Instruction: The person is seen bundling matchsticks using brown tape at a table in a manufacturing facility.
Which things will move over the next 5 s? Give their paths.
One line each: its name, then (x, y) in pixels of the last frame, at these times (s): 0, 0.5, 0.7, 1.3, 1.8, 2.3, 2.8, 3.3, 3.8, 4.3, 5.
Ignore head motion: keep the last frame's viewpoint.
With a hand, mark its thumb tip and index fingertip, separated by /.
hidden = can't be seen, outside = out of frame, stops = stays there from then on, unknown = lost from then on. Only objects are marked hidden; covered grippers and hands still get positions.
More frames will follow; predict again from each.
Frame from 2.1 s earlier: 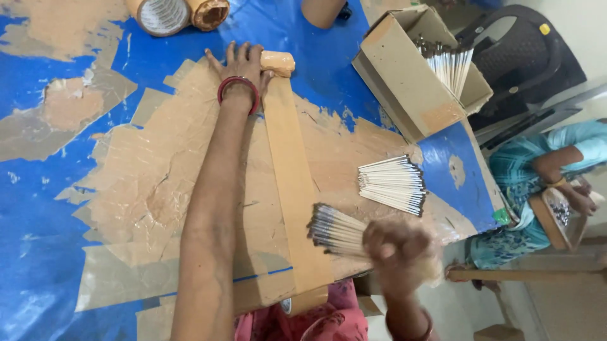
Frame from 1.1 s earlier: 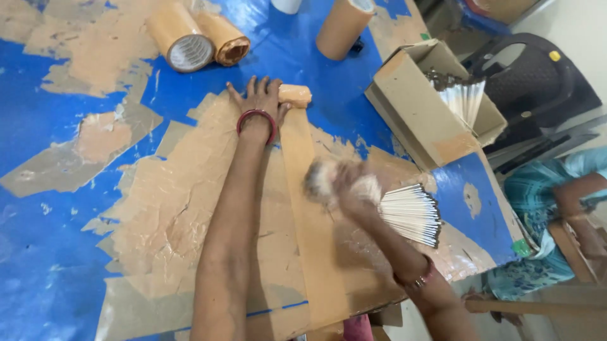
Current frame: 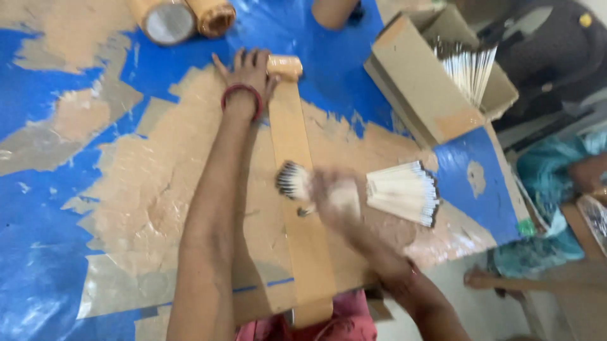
bundle of dark-tipped matchsticks: (318, 189) (339, 285) (360, 228) (291, 85) (300, 99) (377, 308) (350, 235) (297, 93) (298, 83) (356, 317) (320, 198)
right hand: (314, 180)/(316, 185) (336, 275)/(356, 288) (348, 239)/(353, 250) (277, 76)/(285, 73) (296, 82)/(307, 78) (367, 323)/(392, 324) (349, 239)/(347, 223) (286, 67)/(302, 66) (292, 56)/(303, 54) (391, 317)/(403, 322) (319, 175)/(329, 173)

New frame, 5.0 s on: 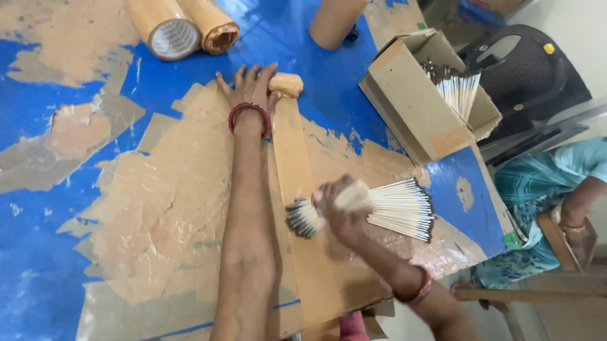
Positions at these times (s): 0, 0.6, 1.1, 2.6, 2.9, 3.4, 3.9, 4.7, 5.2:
bundle of dark-tipped matchsticks: (327, 208) (308, 85) (370, 123) (358, 137) stops
small wound roll of brown tape: (285, 84) (288, 71) (293, 77) (322, 236) (327, 266) (322, 287) (336, 331) (307, 158) (286, 112)
large roll of brown packing tape: (318, 332) (318, 332) (318, 332) (318, 332) (318, 332) (318, 332) outside outside outside
left hand: (277, 93)/(272, 62) (286, 90)/(285, 61) (287, 92)/(282, 66) (299, 256)/(316, 234) (302, 298)/(302, 288) (330, 298)/(325, 260) outside/(344, 321) (299, 175)/(305, 147) (284, 124)/(275, 97)
right hand: (326, 185)/(336, 184) (312, 64)/(333, 57) (337, 132)/(356, 95) (332, 170)/(331, 159) (350, 300)/(326, 292) (358, 333)/(346, 325) outside/(321, 339) outside outside

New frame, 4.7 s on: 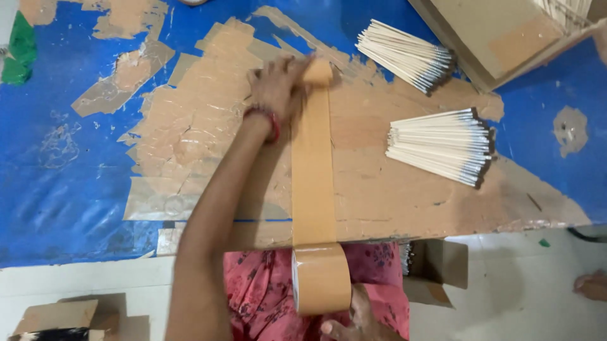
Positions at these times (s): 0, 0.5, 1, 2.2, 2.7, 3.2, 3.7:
bundle of dark-tipped matchsticks: (440, 145) (440, 145) (440, 145) (426, 102) (331, 165) (359, 150) outside
small wound roll of brown tape: (315, 72) (302, 26) (297, 31) (303, 12) (291, 7) (284, 8) (287, 11)
large roll of brown packing tape: (321, 278) (331, 285) (301, 272) stops
left hand: (308, 92)/(312, 59) (300, 41)/(288, 9) (296, 46)/(282, 17) (300, 25)/outside (286, 23)/outside (279, 26)/outside (280, 27)/outside
right hand: (326, 326)/(320, 288) (369, 296)/(364, 290) (413, 175)/(419, 135) (382, 114)/(377, 101) (264, 232)/(276, 214) (279, 173)/(281, 168) outside

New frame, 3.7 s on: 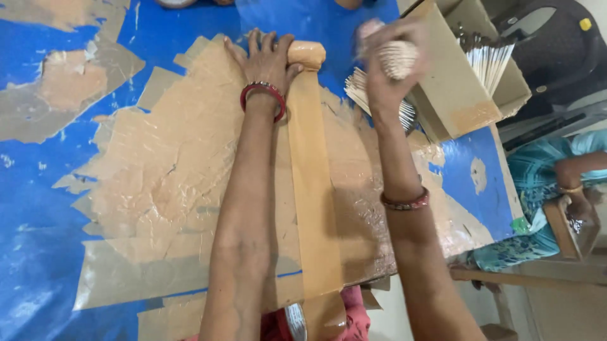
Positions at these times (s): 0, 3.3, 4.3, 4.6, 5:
bundle of dark-tipped matchsticks: (377, 99) (377, 99) (399, 113) (423, 130) (384, 133)
small wound roll of brown tape: (305, 54) hidden (312, 41) stops
right hand: (345, 44)/(360, 47) (471, 241)/(475, 239) (375, 110)/(380, 99) (388, 133)/(388, 125) (339, 150)/(346, 151)

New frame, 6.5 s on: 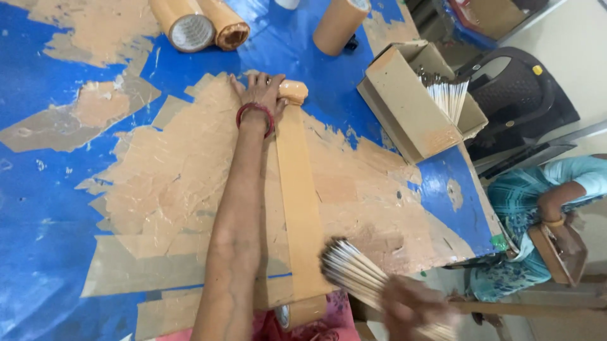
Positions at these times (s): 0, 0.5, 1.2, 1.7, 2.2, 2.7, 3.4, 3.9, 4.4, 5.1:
bundle of dark-tipped matchsticks: (384, 287) (332, 238) (303, 116) (371, 326) (325, 225) (311, 103) (345, 288) outside (271, 235) (290, 108)
small wound roll of brown tape: (292, 92) (297, 92) (289, 92) (296, 96) (295, 94) (288, 92) (293, 96) hidden hidden (275, 95)
right hand: (360, 304)/(374, 312) (340, 213)/(351, 227) (287, 110)/(296, 109) (376, 324)/(392, 322) (332, 220)/(337, 225) (296, 91)/(304, 95) (336, 283)/(348, 290) outside (304, 236)/(300, 209) (284, 93)/(297, 85)

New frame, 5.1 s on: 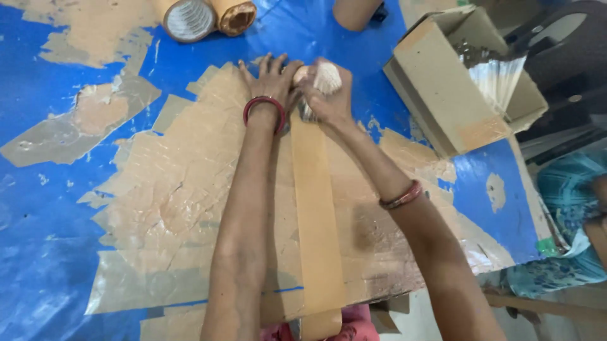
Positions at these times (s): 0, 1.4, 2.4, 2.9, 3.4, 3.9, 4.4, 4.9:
bundle of dark-tipped matchsticks: (319, 90) (342, 198) (333, 107) (330, 96) (326, 84) (323, 73) (367, 285) (407, 261)
small wound roll of brown tape: (303, 76) (313, 74) (303, 75) (317, 90) (311, 79) (305, 68) (316, 71) (314, 63)
left hand: (300, 92)/(300, 66) (306, 85)/(302, 57) (300, 89)/(294, 60) (307, 94)/(310, 75) (303, 93)/(300, 70) (297, 79)/(297, 56) (310, 83)/(307, 57) (307, 76)/(305, 48)
right hand: (312, 74)/(327, 64) (339, 179)/(350, 176) (322, 97)/(327, 91) unknown

